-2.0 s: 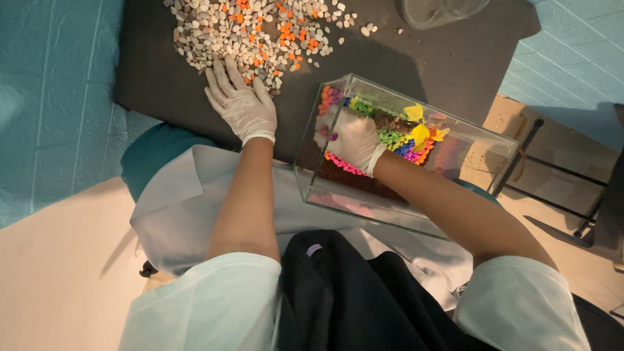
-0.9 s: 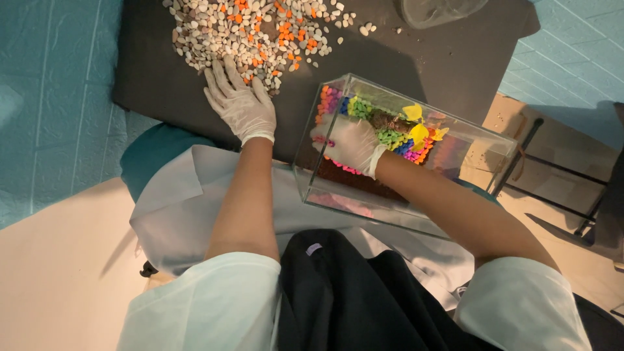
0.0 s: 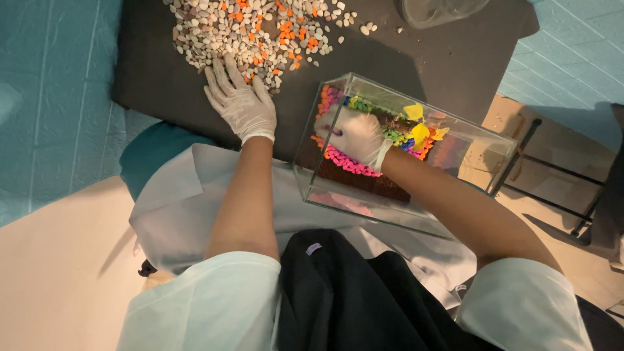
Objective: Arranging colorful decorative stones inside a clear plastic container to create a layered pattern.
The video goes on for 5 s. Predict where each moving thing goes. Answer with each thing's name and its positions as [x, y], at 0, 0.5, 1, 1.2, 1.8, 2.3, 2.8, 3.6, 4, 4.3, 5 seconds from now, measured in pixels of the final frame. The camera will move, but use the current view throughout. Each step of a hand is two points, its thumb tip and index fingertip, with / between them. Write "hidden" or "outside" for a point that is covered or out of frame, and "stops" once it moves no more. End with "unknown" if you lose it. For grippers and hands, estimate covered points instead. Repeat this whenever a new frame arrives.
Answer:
right hand: [318, 130]/[318, 128] [319, 133]/[318, 136] [330, 162]/[334, 159] [328, 160]/[337, 157] [330, 161]/[334, 165] [326, 145]/[322, 134] [318, 143]/[319, 134] [325, 135]/[314, 125] stops

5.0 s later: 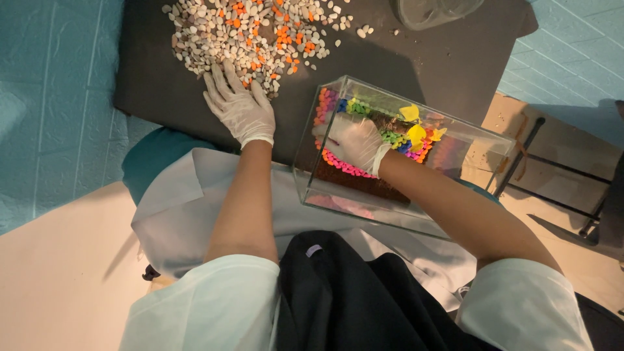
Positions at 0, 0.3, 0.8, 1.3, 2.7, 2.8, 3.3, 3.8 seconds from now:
left hand: [253, 80]/[223, 61] [253, 80]/[223, 61] [252, 80]/[224, 61] [255, 81]/[224, 63] [282, 58]/[280, 54] [276, 57]/[274, 47] [281, 63]/[285, 55] [351, 185]/[351, 197]
right hand: [323, 136]/[315, 130] [328, 132]/[318, 129] [329, 128]/[329, 120] [356, 173]/[356, 175] [386, 195]/[391, 195] [386, 196]/[392, 196] [396, 201]/[401, 212] [415, 207]/[411, 193]

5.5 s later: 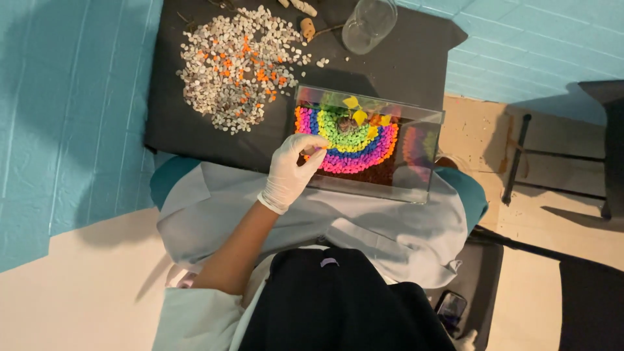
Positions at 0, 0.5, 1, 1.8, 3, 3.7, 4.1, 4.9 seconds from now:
small orange stone: [329, 146] [330, 148] [329, 146] [329, 146] [376, 169] hidden hidden hidden
left hand: [324, 150]/[326, 143] [323, 153]/[327, 147] [324, 152]/[327, 146] [324, 152]/[327, 145] [374, 169]/[372, 165] [333, 161]/[323, 169] stops

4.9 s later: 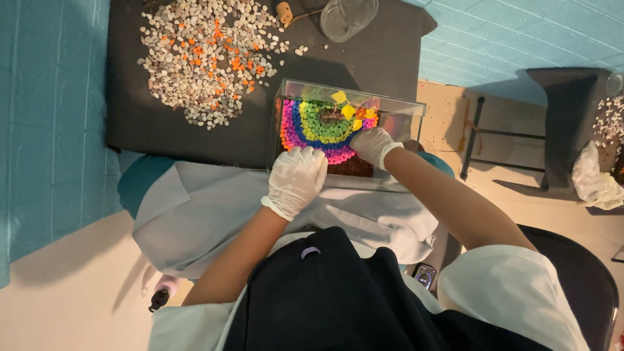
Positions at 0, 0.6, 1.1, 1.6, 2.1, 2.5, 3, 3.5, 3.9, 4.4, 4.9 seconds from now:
small orange stone: hidden hidden hidden hidden hidden [285, 90] [330, 129] hidden hidden hidden hidden
left hand: [325, 158]/[316, 166] [322, 158]/[323, 159] [219, 90]/[217, 87] [232, 65]/[226, 65] [226, 62]/[230, 68] [281, 90]/[273, 78] [331, 132]/[326, 117] [326, 137]/[324, 132] [326, 136]/[325, 134] [326, 136]/[326, 135] [229, 88]/[232, 83]
right hand: [364, 149]/[364, 149] [364, 149]/[367, 145] [355, 160]/[360, 161] [354, 157]/[358, 158] [356, 158]/[360, 160] [354, 142]/[353, 140] [335, 134]/[333, 126] [359, 146]/[359, 146] [365, 149]/[365, 148] [369, 146]/[369, 145] [342, 158]/[346, 156]

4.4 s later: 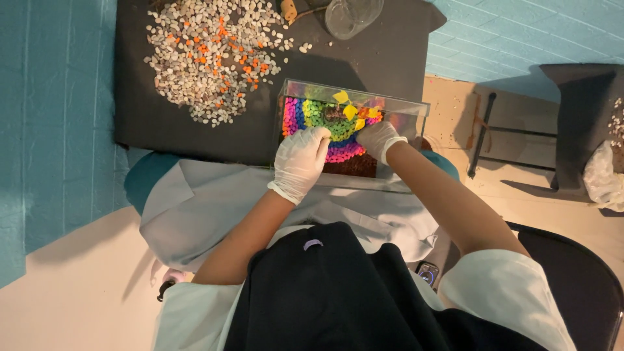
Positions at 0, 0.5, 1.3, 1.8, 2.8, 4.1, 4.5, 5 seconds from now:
left hand: [327, 138]/[327, 137] [232, 90]/[234, 85] [246, 71]/[244, 67] [251, 68]/[245, 63] [330, 144]/[330, 140] [323, 143]/[322, 141] stops
right hand: [372, 145]/[373, 145] [343, 159]/[348, 156] [337, 156]/[341, 157] [338, 156]/[342, 156] [358, 148]/[352, 141] [360, 154]/[361, 146] [362, 148]/[361, 142] [349, 152]/[354, 147]

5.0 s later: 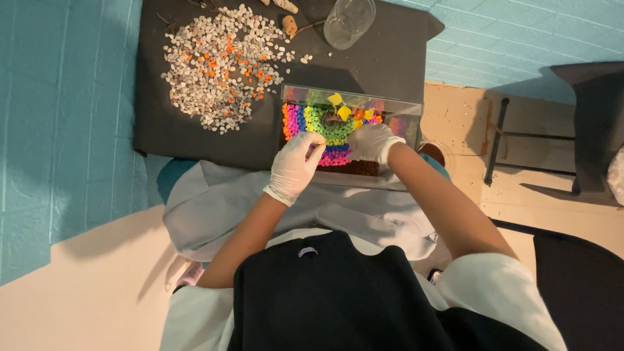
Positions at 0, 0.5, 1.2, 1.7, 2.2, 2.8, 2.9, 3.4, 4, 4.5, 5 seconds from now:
left hand: [325, 146]/[323, 143] [327, 147]/[324, 143] [330, 147]/[324, 145] [329, 147]/[325, 148] [330, 148]/[325, 147] [319, 140]/[321, 139] [318, 140]/[321, 138] [278, 133]/[284, 129] [246, 107]/[245, 105] [240, 103]/[239, 106] [249, 97]/[248, 96]
right hand: [351, 156]/[357, 152] [323, 154]/[323, 140] [369, 158]/[369, 152] [370, 156]/[371, 151] [369, 154]/[371, 149] [380, 149]/[380, 149] [377, 152]/[378, 150] [368, 156]/[368, 154] [334, 158]/[339, 155] stops

